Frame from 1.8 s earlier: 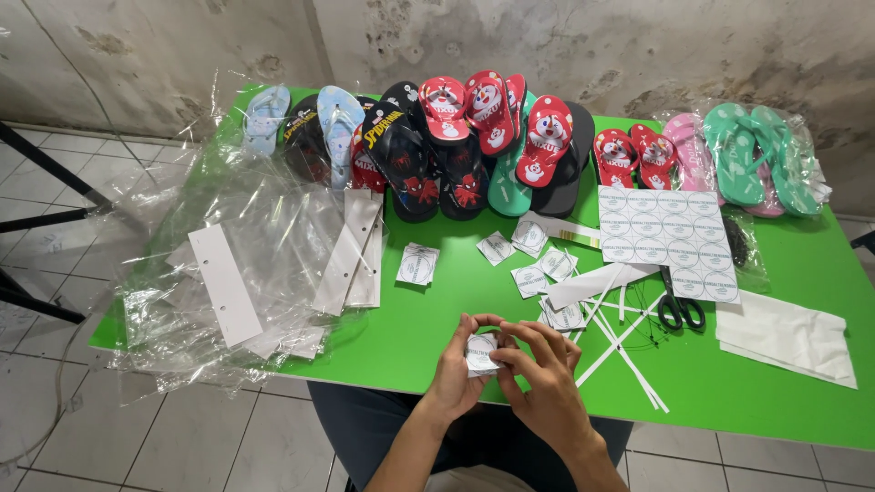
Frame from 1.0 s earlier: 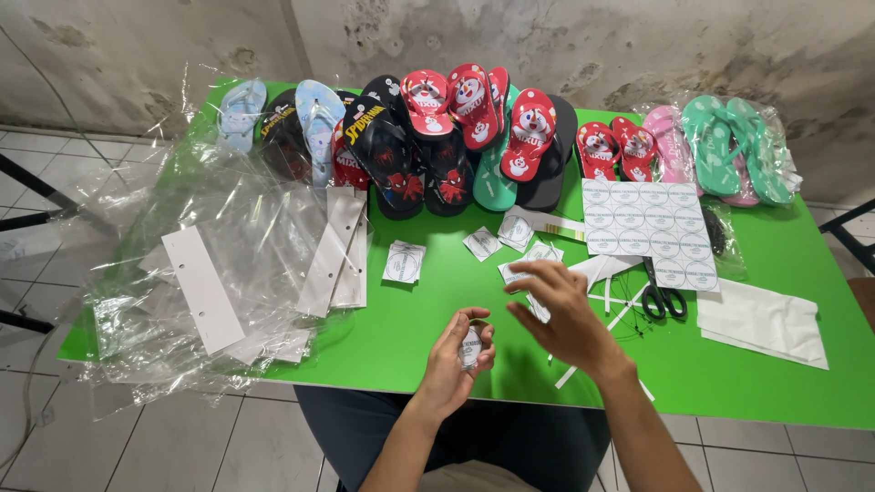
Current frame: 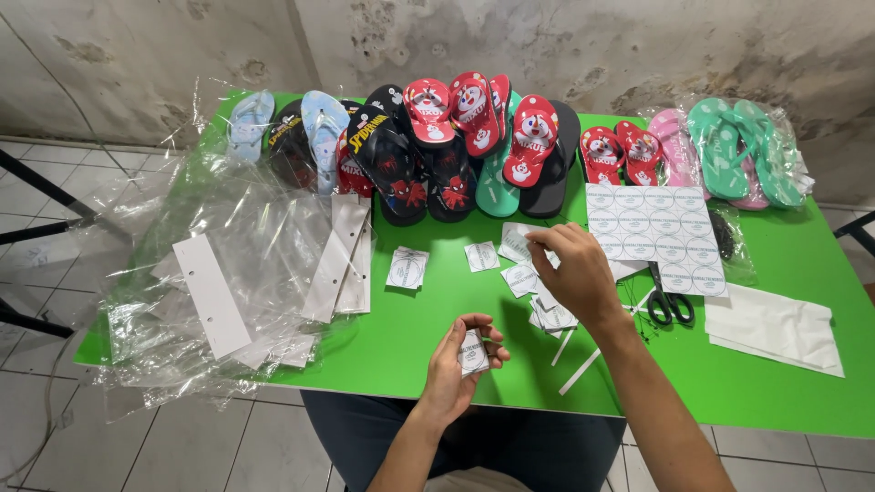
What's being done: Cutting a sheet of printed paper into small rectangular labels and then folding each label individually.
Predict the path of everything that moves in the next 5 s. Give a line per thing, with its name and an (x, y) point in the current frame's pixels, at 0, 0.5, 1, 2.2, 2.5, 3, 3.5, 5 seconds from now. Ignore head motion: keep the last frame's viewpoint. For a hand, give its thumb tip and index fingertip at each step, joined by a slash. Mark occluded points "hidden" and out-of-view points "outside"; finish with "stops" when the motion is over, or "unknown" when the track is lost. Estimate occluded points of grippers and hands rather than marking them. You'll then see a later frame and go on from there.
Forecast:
small printed paper label: (481, 256) (481, 256) (481, 256) (471, 279) (474, 302) (509, 318) (472, 360) hidden
left hand: (463, 322)/(490, 323) (452, 320)/(483, 309) (455, 317)/(492, 319) (447, 316)/(481, 341) (445, 317)/(478, 341) (447, 318)/(478, 340) (455, 323)/(487, 335) (462, 325)/(491, 326)
right hand: (531, 244)/(528, 239) (487, 343)/(485, 338) (473, 389)/(475, 375) (485, 291)/(467, 278) (481, 315)/(469, 287) (500, 315)/(501, 312) (482, 360)/(489, 355) (551, 317)/(562, 285)

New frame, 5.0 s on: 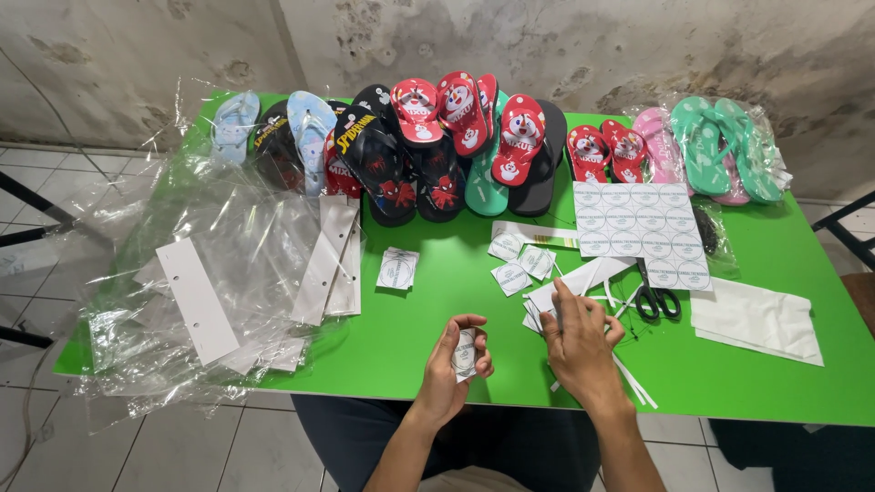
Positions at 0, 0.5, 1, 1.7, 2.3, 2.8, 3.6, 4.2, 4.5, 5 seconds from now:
stack of printed paper labels: (465, 354) (464, 354) (449, 350) (444, 348) (447, 348) (453, 351) (464, 354) (446, 353) (449, 352) (459, 354)
small printed paper label: (537, 316) (557, 332) (486, 331) (484, 332) (510, 331) (456, 347) hidden hidden hidden hidden
small printed paper label: hidden hidden hidden hidden (484, 330) (484, 330) (488, 337) (491, 341) (508, 333) (465, 347)
left hand: (455, 324)/(484, 324) (456, 324)/(484, 325) (434, 322)/(460, 323) (428, 321)/(452, 321) (431, 320)/(454, 320) (432, 320)/(467, 322) (450, 322)/(484, 317) (443, 320)/(459, 319) (447, 324)/(461, 319) (451, 321)/(480, 321)
right hand: (543, 314)/(553, 282) (559, 355)/(556, 328) (492, 379)/(479, 349) (492, 351)/(487, 305) (529, 339)/(533, 327) (468, 352)/(482, 345) (462, 391)/(485, 372) (488, 359)/(487, 327) (516, 335)/(516, 324) (474, 356)/(479, 340)

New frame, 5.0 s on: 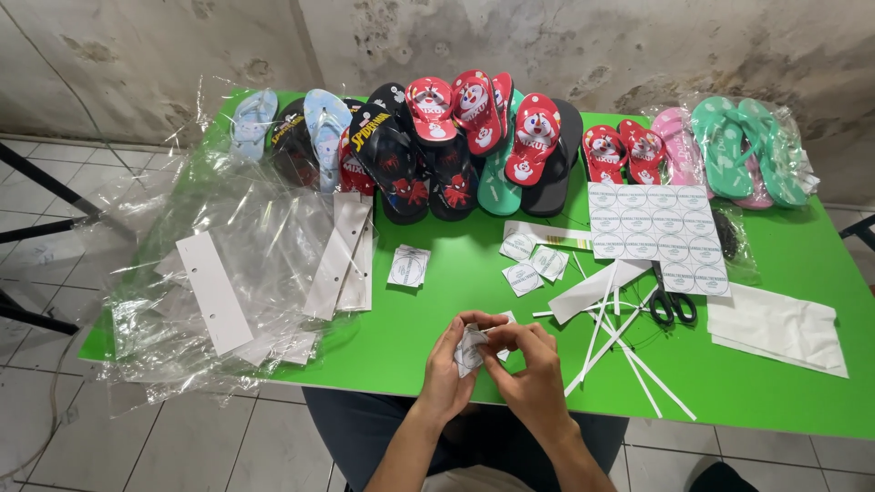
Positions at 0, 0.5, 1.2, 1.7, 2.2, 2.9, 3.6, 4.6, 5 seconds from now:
small printed paper label: (505, 325) (503, 329) (501, 334) (511, 329) (517, 323) (530, 327) (483, 352) hidden hidden
left hand: (461, 320)/(489, 320) (461, 318)/(497, 315) (452, 318)/(465, 315) (455, 319)/(467, 319) (455, 320)/(466, 321) (461, 319)/(475, 325) (472, 323)/(506, 330) (446, 312)/(483, 319) (446, 312)/(482, 319)
right hand: (482, 355)/(487, 339) (483, 380)/(476, 362) (503, 350)/(501, 316) (506, 338)/(513, 306) (503, 336)/(528, 297) (517, 333)/(539, 297) (473, 365)/(478, 336) (513, 369)/(519, 343) (502, 372)/(515, 327)

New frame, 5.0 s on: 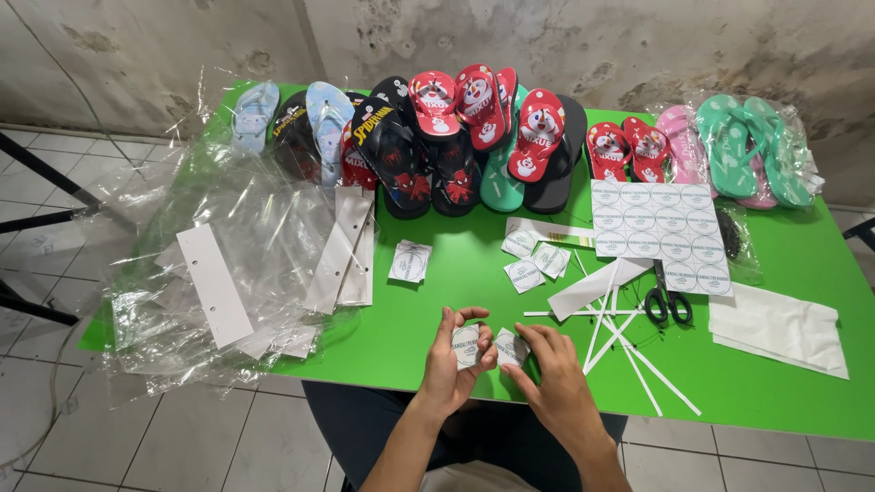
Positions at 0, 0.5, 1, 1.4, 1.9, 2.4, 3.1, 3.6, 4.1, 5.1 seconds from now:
stack of printed paper labels: (466, 346) (465, 344) (465, 342) (469, 341) (466, 347) (461, 347) (447, 345) (461, 345) stops
small printed paper label: (524, 275) (524, 275) (524, 275) (524, 275) (524, 275) (496, 304) (490, 340) (512, 347) (472, 345) hidden
small printed paper label: (551, 260) (551, 260) (551, 260) (551, 260) (551, 260) (551, 260) (551, 260) (551, 260) (551, 260) (514, 295)
small printed paper label: (511, 348) (516, 356) (488, 346) (470, 340) hidden hidden hidden hidden hidden hidden
left hand: (447, 308)/(484, 315) (444, 310)/(481, 313) (441, 313)/(481, 312) (447, 310)/(486, 311) (444, 311)/(483, 318) (440, 310)/(480, 316) (423, 314)/(458, 315) (439, 314)/(474, 319) (452, 314)/(485, 322) (445, 315)/(486, 332)
right hand: (503, 369)/(517, 324) (517, 353)/(516, 349) (498, 361)/(498, 346) (468, 354)/(468, 343) (516, 318)/(517, 293) (490, 348)/(485, 327) (483, 356)/(489, 316) (521, 360)/(525, 335) (471, 353)/(483, 346) (511, 312)/(521, 284)

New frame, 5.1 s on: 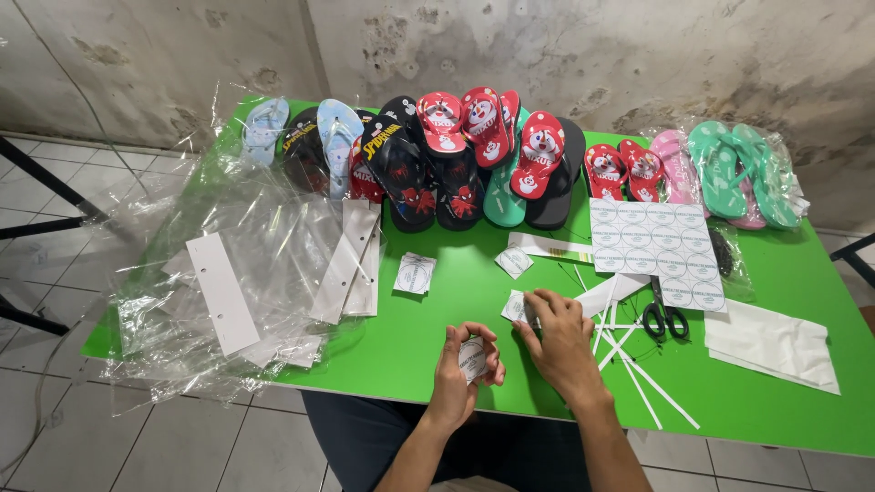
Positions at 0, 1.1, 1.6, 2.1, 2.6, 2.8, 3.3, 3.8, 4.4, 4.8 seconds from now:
stack of printed paper labels: (472, 359) (463, 357) (469, 358) (484, 367) (485, 365) (481, 367) (447, 355) (450, 355) (454, 355) (461, 360)
small printed paper label: (518, 307) (514, 349) (535, 337) (487, 364) hidden hidden hidden hidden hidden hidden
small printed paper label: hidden hidden (503, 339) (503, 339) (503, 339) (503, 339) (503, 339) (500, 345) (506, 348) (523, 350)
left hand: (452, 326)/(491, 342) (440, 324)/(477, 337) (448, 326)/(484, 341) (472, 331)/(505, 342) (465, 329)/(507, 339) (459, 327)/(502, 333) (422, 326)/(461, 333) (429, 324)/(465, 335) (430, 325)/(468, 334) (437, 327)/(478, 336)
right hand: (515, 324)/(524, 297) (508, 368)/(524, 332) (544, 355)/(546, 338) (499, 371)/(493, 360) (476, 377)/(475, 349) (478, 387)/(474, 364) (508, 351)/(505, 333) (494, 364)/(495, 336) (508, 364)/(505, 335) (522, 358)/(531, 340)

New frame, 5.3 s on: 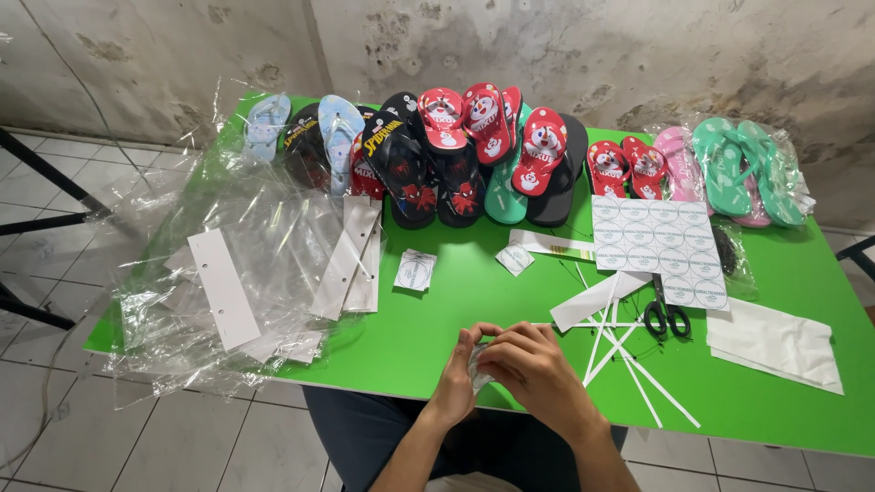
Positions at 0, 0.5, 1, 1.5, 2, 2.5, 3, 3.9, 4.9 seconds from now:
stack of printed paper labels: (479, 366) (472, 361) (474, 357) (473, 355) (464, 352) (465, 356) (461, 356) (467, 360) (434, 341)
small printed paper label: (514, 258) (514, 258) (514, 258) (513, 251) (524, 300) (478, 362) hidden hidden hidden
left hand: (467, 330)/(505, 338) (451, 323)/(492, 327) (449, 321)/(493, 326) (446, 320)/(493, 325) (433, 329)/(484, 329) (423, 341)/(474, 334) (426, 336)/(476, 337) (434, 319)/(491, 322) (383, 305)/(437, 294)
right hand: (478, 370)/(480, 363) (476, 380)/(480, 372) (515, 273)/(525, 253) (503, 271)/(523, 244) (534, 299)/(516, 308) (475, 374)/(501, 349) (476, 375)/(498, 371) (469, 371)/(470, 363) (430, 323)/(426, 321)

